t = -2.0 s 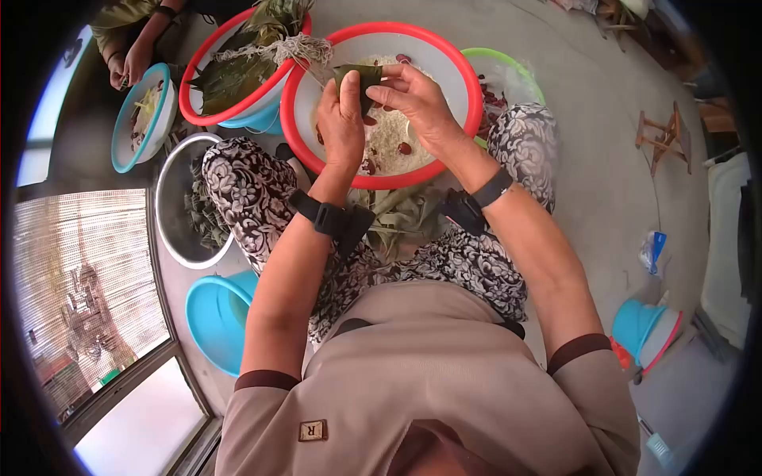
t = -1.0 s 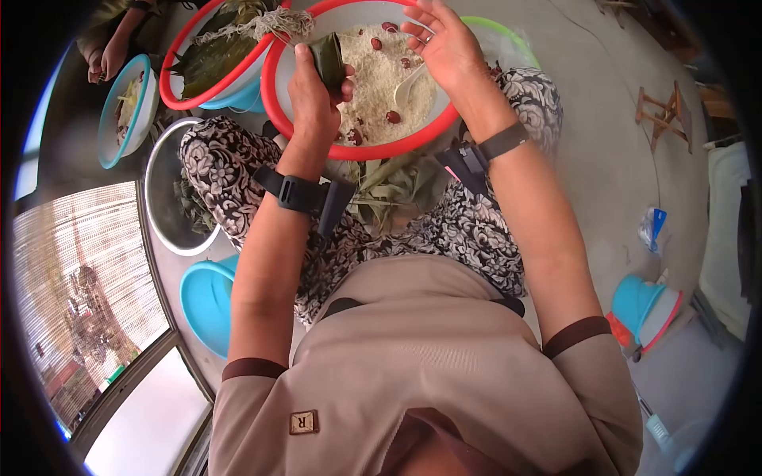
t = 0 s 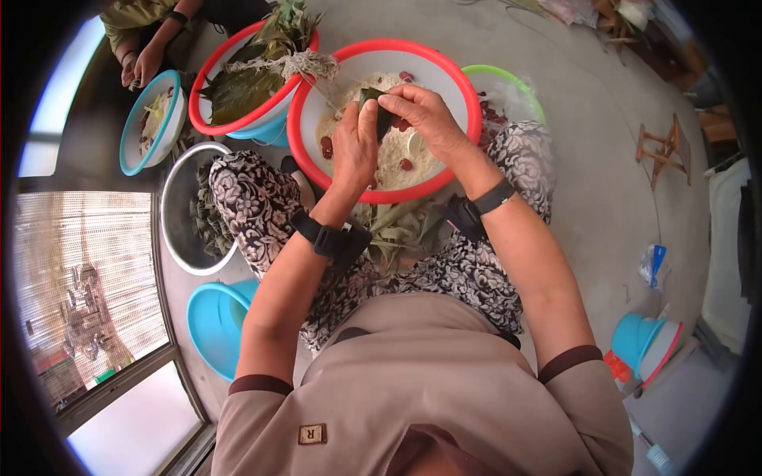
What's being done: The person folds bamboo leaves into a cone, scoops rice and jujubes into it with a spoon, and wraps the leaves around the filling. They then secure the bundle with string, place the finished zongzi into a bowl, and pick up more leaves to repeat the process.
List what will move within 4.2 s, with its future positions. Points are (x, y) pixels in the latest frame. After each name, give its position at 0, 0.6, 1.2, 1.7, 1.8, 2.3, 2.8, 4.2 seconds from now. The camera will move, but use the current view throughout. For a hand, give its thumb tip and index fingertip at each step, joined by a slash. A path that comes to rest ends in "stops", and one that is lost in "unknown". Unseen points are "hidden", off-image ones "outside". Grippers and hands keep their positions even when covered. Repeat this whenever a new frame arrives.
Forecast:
green leaf-wrapped zongzi: (377, 113) (295, 76) (274, 82) (321, 71) (302, 68) (265, 58) (209, 43) (298, 64)
bundle of white strings: (307, 64) (324, 66) (317, 63) (278, 67) (315, 89) (308, 87) (320, 70) (330, 79)
single white string: (330, 96) (334, 107) (321, 92) (356, 89) (364, 99) (333, 102) (393, 71) (361, 68)
left hand: (370, 100)/(372, 122) (273, 66)/(303, 74) (251, 72)/(285, 74) (305, 59)/(320, 71) (285, 53)/(306, 63) (243, 44)/(275, 56) (185, 39)/(214, 38) (285, 49)/(300, 72)
right hand: (385, 97)/(382, 104) (391, 74)/(386, 76) (332, 107)/(334, 111) (382, 89)/(380, 101) (390, 100)/(389, 106) (340, 103)/(336, 100) (410, 76)/(412, 81) (384, 69)/(381, 62)

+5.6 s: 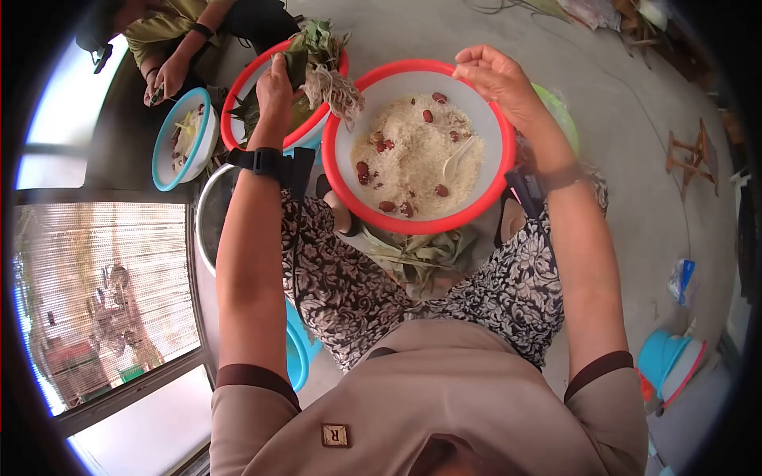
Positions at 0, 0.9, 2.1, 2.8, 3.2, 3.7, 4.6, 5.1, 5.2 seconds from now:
green leaf-wrapped zongzi: (294, 69) (350, 98) (358, 115) (382, 108) (386, 106) (388, 111) (388, 115) (386, 120) (395, 128)
single white string: (417, 65) (452, 70) (420, 105) (411, 102) (406, 108) (413, 97) (402, 100) (413, 117) (416, 116)
left hand: (278, 54)/(295, 65) (338, 78)/(364, 88) (346, 95)/(369, 106) (370, 90)/(394, 100) (370, 85)/(398, 91) (373, 90)/(402, 110) (380, 98)/(390, 113) (373, 102)/(377, 119) (389, 111)/(384, 125)
right hand: (468, 64)/(462, 60) (476, 67)/(473, 57) (430, 102)/(433, 107) (419, 104)/(418, 109) (415, 115)/(415, 118) (420, 108)/(424, 111) (404, 104)/(404, 112) (435, 116)/(438, 112) (437, 113)/(438, 108)

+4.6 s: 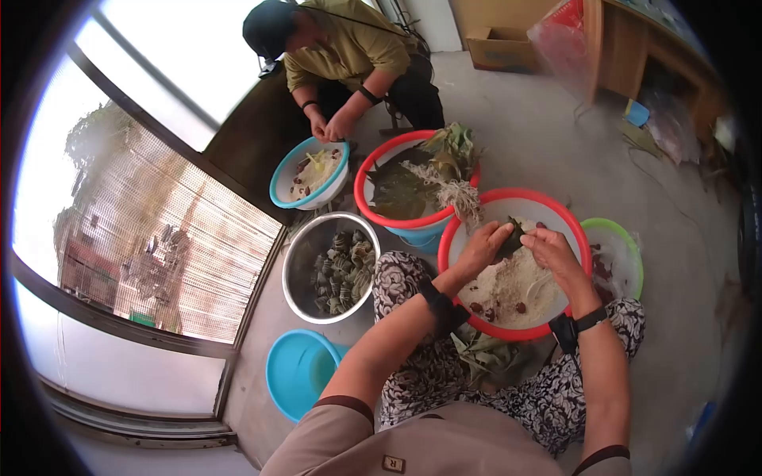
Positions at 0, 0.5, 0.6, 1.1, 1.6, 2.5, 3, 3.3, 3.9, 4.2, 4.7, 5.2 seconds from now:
green leaf-wrapped zongzi: (510, 239) (504, 241) (508, 249) (527, 281) (521, 261) (513, 240) (500, 222) (501, 237) (535, 272) (519, 237) (509, 248) (529, 280)
single white string: (524, 233) (527, 248) (529, 247) (532, 276) (522, 257) (517, 229) (507, 220) (513, 241) (537, 270) (520, 232) (517, 251) (525, 273)
left hand: (509, 225)/(510, 237) (501, 225)/(497, 237) (510, 236)/(501, 243) (533, 265)/(521, 272) (515, 239)/(521, 253) (502, 224)/(513, 235) (490, 223)/(498, 219) (497, 244)/(495, 231) (522, 274)/(523, 263) (503, 238)/(507, 235) (501, 253)/(501, 237) (514, 284)/(522, 267)
right hand: (525, 237)/(522, 242) (542, 251)/(544, 248) (544, 249)/(545, 246) (534, 254)/(536, 253) (529, 245)/(530, 250) (523, 240)/(519, 246) (523, 247)/(521, 251) (527, 258)/(529, 258) (533, 256)/(530, 259) (521, 254)/(521, 257) (526, 260)/(526, 261) (532, 255)/(533, 256)

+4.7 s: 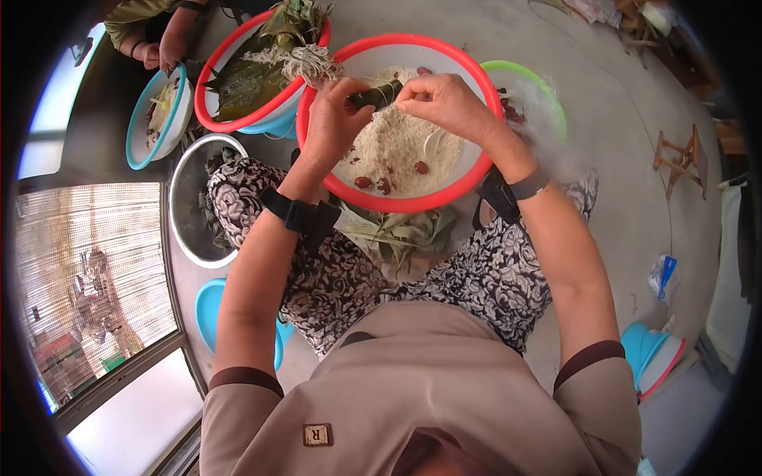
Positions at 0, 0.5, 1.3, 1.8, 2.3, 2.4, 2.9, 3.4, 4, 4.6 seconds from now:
green leaf-wrapped zongzi: (377, 96) (417, 131) (364, 83) (411, 130) (361, 89) (356, 98) (354, 164) (359, 186) stops
single white string: (387, 96) (408, 124) (370, 86) (405, 122) (365, 92) (363, 100) (358, 149) (358, 168) (349, 168) (356, 163)
left hand: (368, 107)/(361, 87) (396, 141)/(401, 116) (354, 91)/(348, 83) (389, 142)/(397, 121) (346, 103)/(347, 90) (349, 115)/(346, 101) (358, 175)/(346, 151) (366, 197)/(354, 170) (341, 169)/(336, 170) (349, 164)/(347, 157)
right hand: (403, 106)/(405, 107) (411, 98)/(414, 99) (390, 116)/(395, 121) (410, 97)/(409, 100) (386, 115)/(393, 124) (386, 116)/(391, 126) (368, 125)/(366, 136) (359, 155)/(358, 162) (355, 177)/(350, 169) (356, 169)/(358, 168)

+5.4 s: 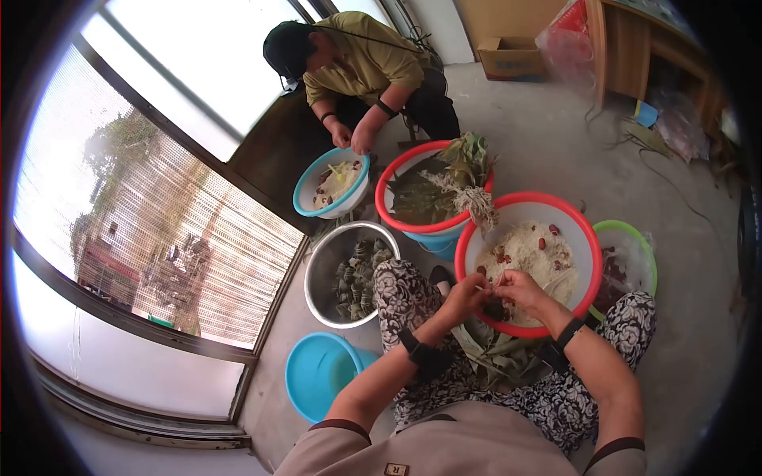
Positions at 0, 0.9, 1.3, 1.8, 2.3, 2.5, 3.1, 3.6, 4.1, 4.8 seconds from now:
left hand: (487, 290)/(487, 290) (493, 294)/(492, 289) (484, 289)/(487, 283) (487, 292)/(487, 290) (488, 290)/(484, 289) (488, 291)/(484, 291) (489, 291)/(483, 291) (482, 296)/(478, 298) (478, 300)/(475, 298) (478, 310)/(474, 312)

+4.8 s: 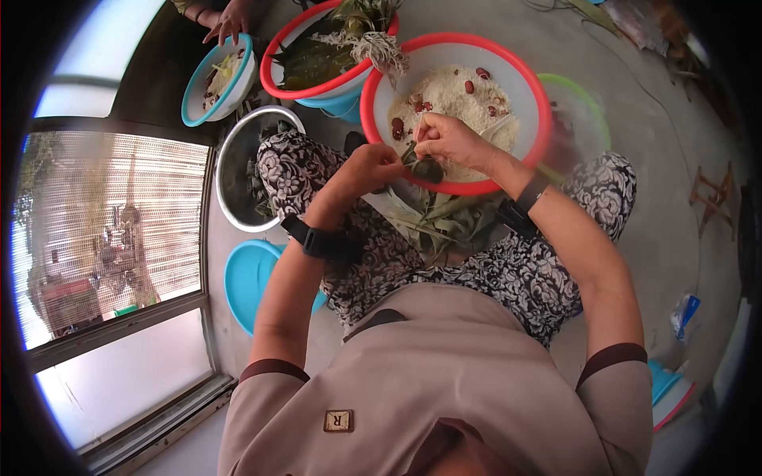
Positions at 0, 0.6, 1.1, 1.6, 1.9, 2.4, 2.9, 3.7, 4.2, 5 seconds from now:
green leaf-wrapped zongzi: (425, 168) (430, 169) (429, 168) (428, 167) (426, 168) (424, 168) (414, 169) (417, 168) (421, 163) (424, 91)
single white string: (411, 152) (422, 143) (414, 145) (409, 138) (414, 145) (420, 148) (404, 143) (410, 146) (412, 151) (426, 89)
left hand: (400, 170)/(395, 174) (416, 159)/(414, 157) (405, 153)/(407, 149) (404, 135)/(401, 135) (410, 155)/(408, 148) (412, 157)/(410, 151) (409, 147)/(409, 138) (409, 151)/(406, 150) (401, 153)/(398, 148) (424, 85)/(411, 75)
right hand: (417, 146)/(422, 141) (410, 152)/(410, 149) (416, 152)/(421, 147) (415, 153)/(415, 152) (417, 147)/(418, 148) (419, 152)/(420, 147) (414, 146)/(410, 140) (417, 147)/(419, 143) (430, 148)/(434, 143) (448, 87)/(438, 83)

